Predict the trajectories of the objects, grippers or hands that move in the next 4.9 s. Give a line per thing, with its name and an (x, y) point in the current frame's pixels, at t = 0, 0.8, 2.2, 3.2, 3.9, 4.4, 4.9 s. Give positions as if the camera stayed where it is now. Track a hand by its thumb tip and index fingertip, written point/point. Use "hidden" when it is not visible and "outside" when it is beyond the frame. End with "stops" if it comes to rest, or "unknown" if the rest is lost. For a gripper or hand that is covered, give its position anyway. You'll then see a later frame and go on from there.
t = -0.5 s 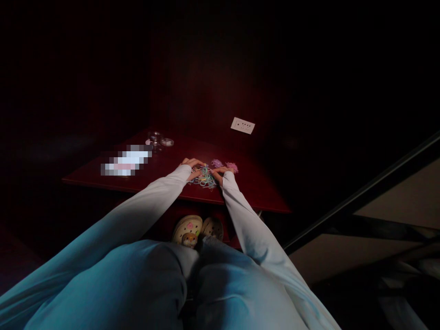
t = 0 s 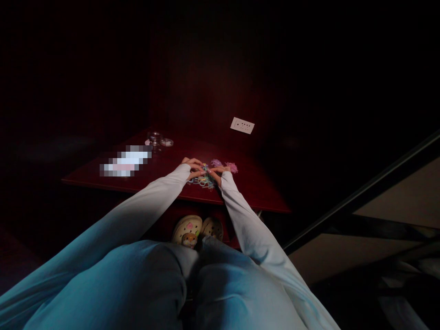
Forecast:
left hand: (204, 172)/(203, 174) (204, 171)/(203, 173) (205, 167)/(201, 170) (190, 164)/(192, 163) (199, 171)/(202, 166) stops
right hand: (206, 168)/(206, 172) (206, 168)/(207, 173) (206, 169)/(207, 172) (227, 169)/(224, 168) (212, 171)/(211, 165) (211, 165)/(207, 166) (213, 164)/(209, 168)

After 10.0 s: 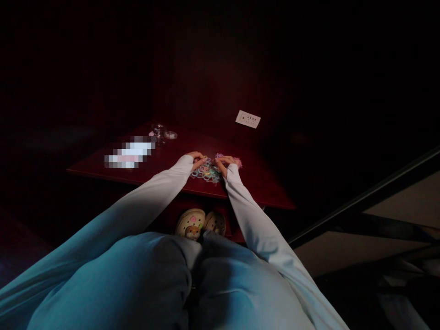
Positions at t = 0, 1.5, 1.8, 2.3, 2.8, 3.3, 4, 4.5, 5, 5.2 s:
small bunch of pink hair ties: (208, 159) (207, 159) (207, 159) (208, 161) (216, 158) (239, 155) hidden hidden hidden hidden
right hand: (214, 157)/(213, 161) (206, 164)/(207, 168) (214, 159)/(212, 156) (208, 161)/(208, 164) (216, 156)/(214, 163) (243, 155)/(234, 158) (223, 152)/(225, 155) (239, 153)/(237, 158) (230, 165)/(227, 164) (231, 167)/(227, 163)

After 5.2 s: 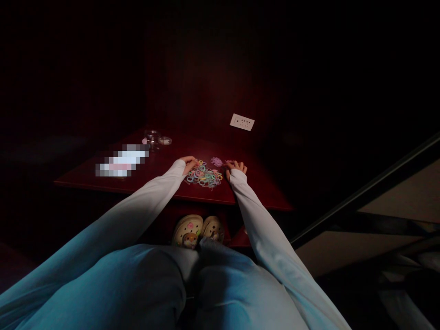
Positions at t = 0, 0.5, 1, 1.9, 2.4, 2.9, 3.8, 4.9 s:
left hand: (200, 159)/(197, 165) (191, 166)/(198, 165) (196, 170)/(199, 170) (198, 170)/(201, 172) (199, 171)/(203, 171) (207, 174)/(209, 170) (203, 164)/(209, 162) (203, 163)/(210, 161)
right hand: (227, 170)/(223, 166) (222, 173)/(217, 172) (222, 172)/(214, 172) (215, 172)/(209, 173) (213, 171)/(208, 166) (215, 169)/(211, 165) (209, 167)/(211, 167) (210, 165)/(210, 164)

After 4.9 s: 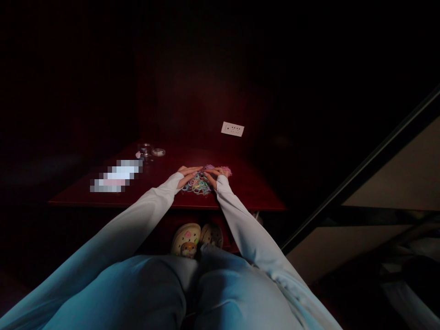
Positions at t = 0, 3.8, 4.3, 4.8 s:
left hand: (196, 171)/(203, 169) (196, 172)/(198, 175) stops
right hand: (204, 173)/(203, 172) (219, 165)/(215, 171) unknown

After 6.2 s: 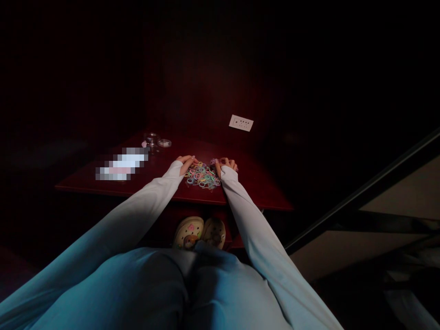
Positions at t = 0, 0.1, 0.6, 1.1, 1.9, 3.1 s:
right hand: (213, 161)/(213, 168) (213, 162)/(212, 169) (227, 158)/(218, 166) (219, 173)/(212, 173) stops

